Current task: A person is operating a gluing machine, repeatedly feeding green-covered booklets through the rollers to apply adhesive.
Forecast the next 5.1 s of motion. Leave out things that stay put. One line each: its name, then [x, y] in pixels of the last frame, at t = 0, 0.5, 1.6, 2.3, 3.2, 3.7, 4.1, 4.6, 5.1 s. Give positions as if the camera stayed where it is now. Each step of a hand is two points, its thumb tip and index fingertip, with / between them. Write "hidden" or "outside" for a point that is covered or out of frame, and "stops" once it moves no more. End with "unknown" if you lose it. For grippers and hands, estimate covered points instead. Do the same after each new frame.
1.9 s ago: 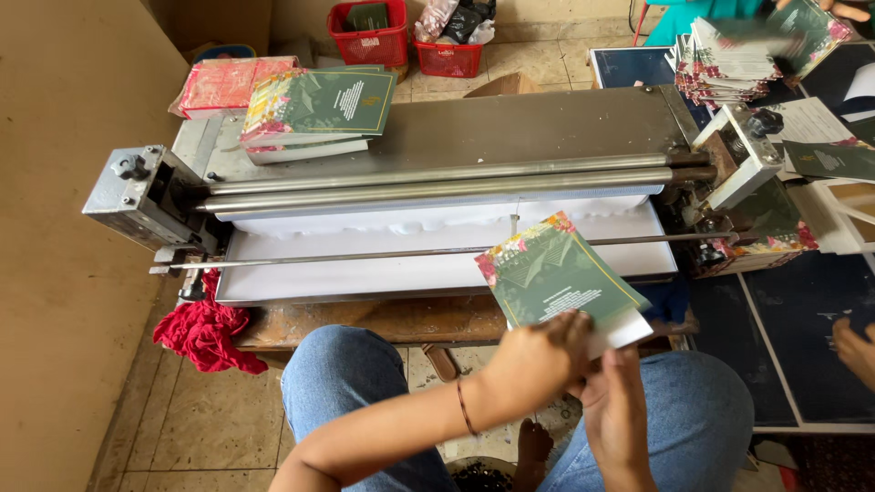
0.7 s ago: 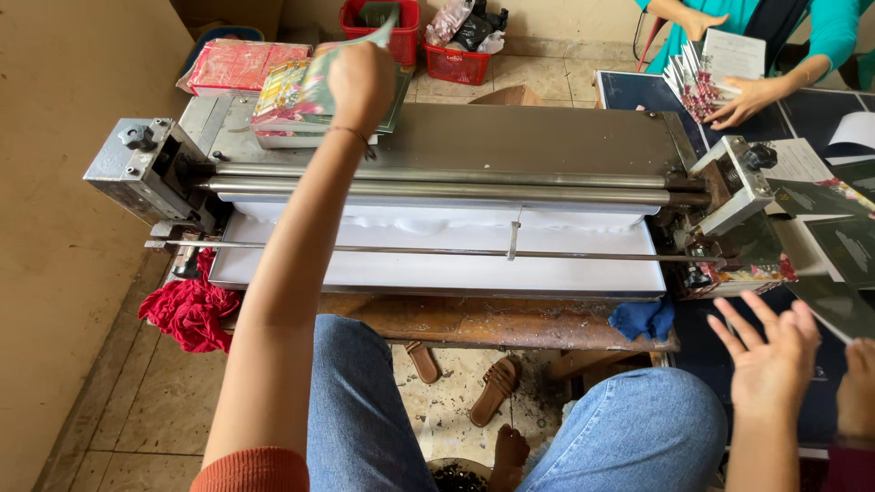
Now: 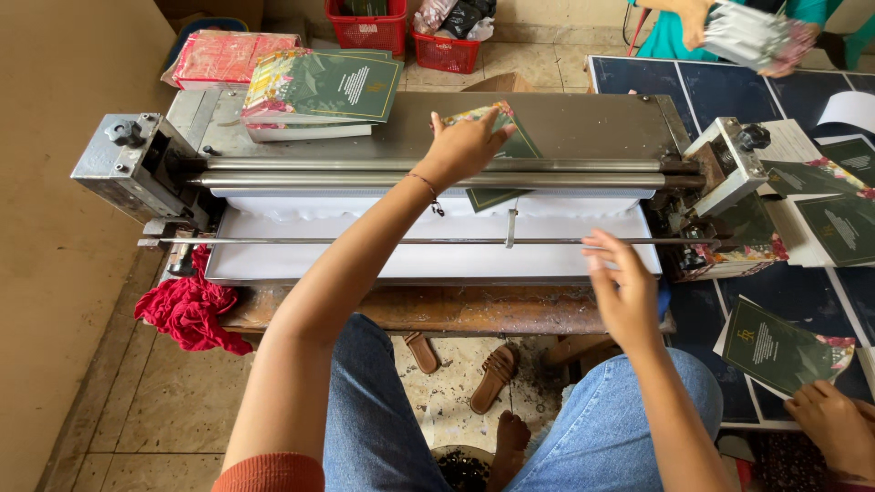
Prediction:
green floral cover sheet: [489, 150] [502, 232] [683, 305] [623, 343] hidden hidden hidden hidden hidden
green floral cover sheet: [323, 87] [323, 87] [499, 120] [511, 204] [699, 213] [832, 220] [832, 220] hidden hidden
green floral cover sheet: hidden hidden [319, 85] [319, 85] [319, 85] [314, 80] [321, 80] [495, 117] [505, 182]
left hand: [521, 131]/[503, 116] [418, 106]/[366, 82] [525, 140]/[513, 114] [518, 261]/[528, 236] [453, 119]/[421, 87] [377, 73]/[361, 73] [393, 100]/[362, 79] [523, 141]/[495, 150] [433, 110]/[395, 73]
right hand: [595, 269]/[597, 238] [538, 270]/[499, 249] [731, 366]/[722, 326] [658, 383]/[655, 345] unknown

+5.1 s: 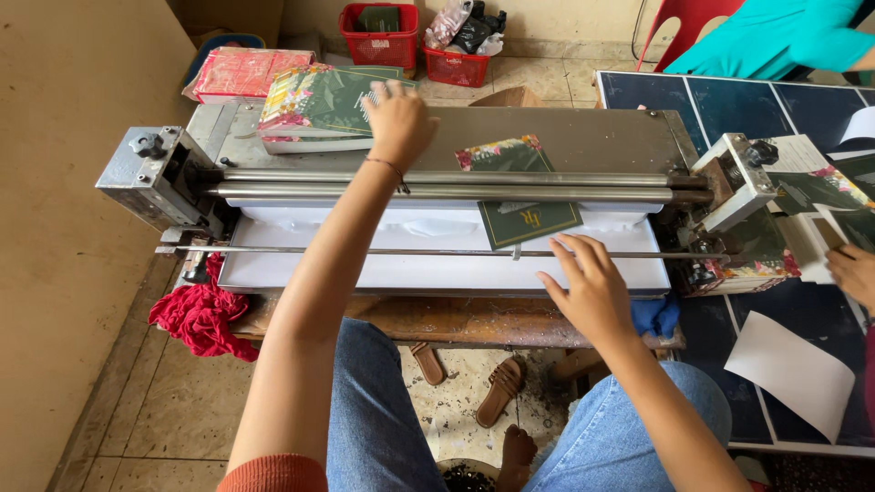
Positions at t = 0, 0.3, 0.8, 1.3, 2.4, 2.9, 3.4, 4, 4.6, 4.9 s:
green floral cover sheet: [517, 194] [523, 242] [605, 257] [673, 319] [616, 333] hidden hidden hidden hidden hidden
green floral cover sheet: [328, 101] [334, 101] [486, 119] [509, 161] [595, 313] [717, 280] [870, 238] stops
green floral cover sheet: hidden hidden [334, 96] [334, 96] [334, 96] [334, 96] [387, 72] [513, 151] [507, 250] [515, 274]
green floral cover sheet: hidden hidden hidden hidden hidden hidden [323, 98] [323, 98] [323, 98] [410, 60]
left hand: [447, 123]/[412, 88] [420, 135]/[380, 112] [511, 149]/[484, 161] [539, 178]/[523, 142] [558, 343]/[582, 310] [417, 104]/[342, 84] [417, 88]/[414, 104] [524, 151]/[507, 118] [423, 109]/[379, 102] [431, 82]/[432, 96]
right hand: [542, 279]/[553, 249] [554, 286]/[522, 258] [666, 326]/[661, 294] [705, 379]/[707, 343] [655, 353]/[660, 324] unknown

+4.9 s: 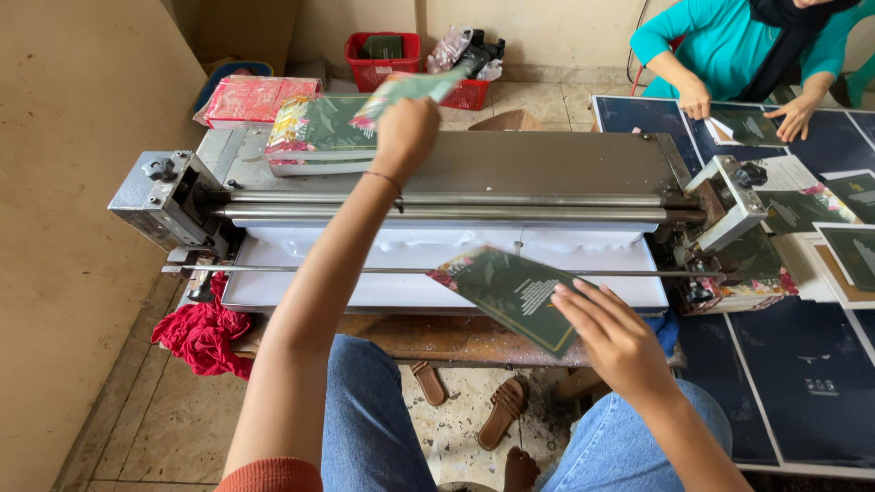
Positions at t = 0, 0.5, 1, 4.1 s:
green floral cover sheet: [513, 294] [688, 321] [660, 372] hidden
green floral cover sheet: [410, 93] [508, 159] [513, 212] hidden
left hand: [431, 111]/[432, 123] [524, 179]/[521, 170] [534, 274]/[529, 262] [422, 122]/[386, 141]
right hand: [589, 328]/[558, 306] [734, 404]/[725, 383] [709, 421]/[695, 391] [676, 304]/[639, 328]

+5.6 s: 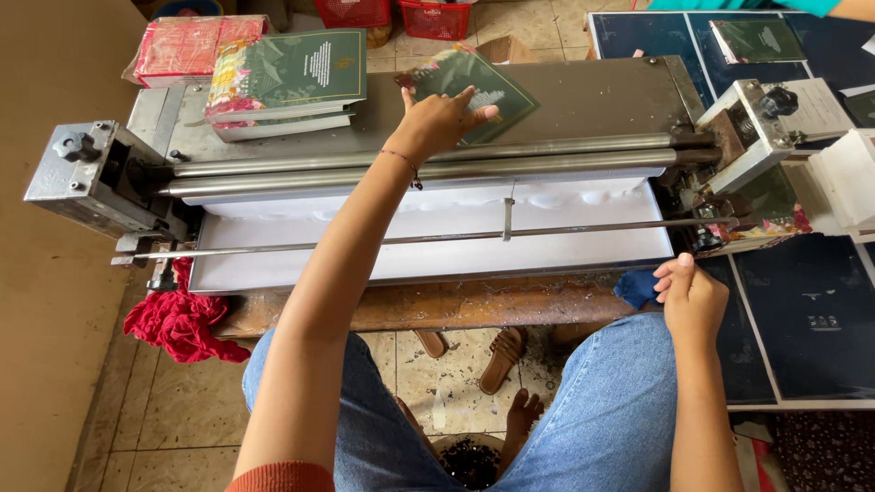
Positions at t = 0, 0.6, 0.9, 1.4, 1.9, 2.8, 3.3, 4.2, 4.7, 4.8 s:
green floral cover sheet: [468, 96] [500, 170] [507, 223] [621, 236] [685, 304] [723, 339] [642, 344] [823, 241] hidden hidden
green floral cover sheet: [287, 74] [287, 74] [287, 74] [288, 75] [395, 18] [503, 155] [511, 223] [829, 254] outside outside
left hand: [508, 116]/[480, 89] [428, 116]/[404, 76] [367, 63]/[320, 49] [401, 77]/[350, 77] [399, 39]/[407, 40] [543, 227]/[559, 202] [541, 283]/[542, 255] [560, 313]/[542, 248] [483, 255]/[469, 193] [442, 190]/[422, 130]
right hand: [687, 258]/[656, 283] [532, 244]/[529, 219] [563, 265]/[525, 249] [677, 313]/[669, 310] [737, 386]/[751, 308] [763, 419]/[797, 338] [663, 401]/[673, 344] outside outside outside

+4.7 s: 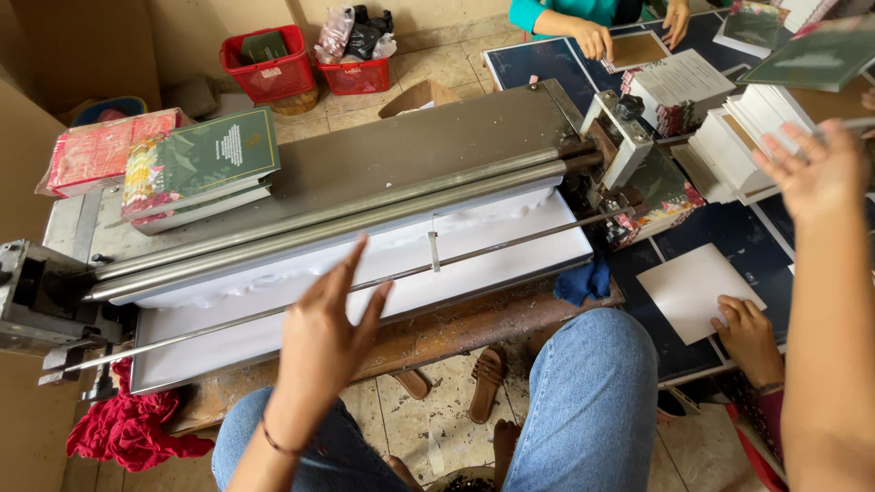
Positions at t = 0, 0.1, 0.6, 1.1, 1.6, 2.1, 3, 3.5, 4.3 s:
green floral cover sheet: [818, 57] [795, 67] hidden hidden hidden hidden hidden hidden hidden
green floral cover sheet: [201, 163] [201, 163] [201, 163] [200, 156] [289, 88] [369, 143] [428, 257] [465, 276] [588, 307]
green floral cover sheet: hidden hidden hidden hidden [180, 171] [180, 171] [180, 176] [235, 86] [385, 190]
left hand: [389, 297]/[362, 244] [344, 246]/[309, 197] [302, 152]/[232, 159] [285, 137]/[231, 138] [293, 119]/[300, 116] [395, 155]/[394, 150] [274, 145]/[248, 151] [265, 104]/[276, 95] [437, 212]/[427, 182]
right hand: [835, 110]/[816, 109] [789, 158]/[768, 164] [618, 282]/[588, 320] [627, 282]/[592, 308] [631, 284]/[594, 304] [620, 278]/[585, 300] [469, 283]/[437, 272] [548, 304]/[507, 280] [627, 355]/[621, 334]

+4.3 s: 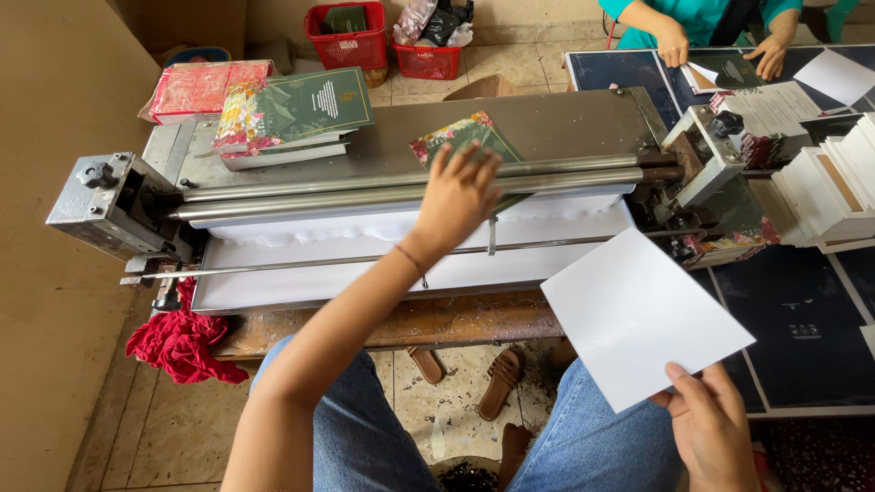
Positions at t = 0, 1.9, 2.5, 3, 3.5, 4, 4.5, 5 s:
green floral cover sheet: [294, 111] [294, 111] [434, 118] [462, 152] [482, 234] [496, 269] [632, 281] [628, 327]
green floral cover sheet: hidden hidden [286, 109] [286, 109] [286, 109] [284, 108] [443, 127] [467, 164]
left hand: [507, 196]/[504, 165] [394, 116]/[332, 101] [470, 149]/[459, 161] [496, 151]/[486, 142] [369, 94]/[322, 80] [334, 79]/[328, 98] [480, 155]/[457, 171] [493, 182]/[486, 149]
right hand: [677, 375]/[672, 353] outside/[850, 181] [669, 291]/[663, 264] [597, 280]/[590, 255] [512, 269]/[490, 244] [572, 313]/[546, 288] [666, 357]/[673, 318] [658, 385]/[659, 342]

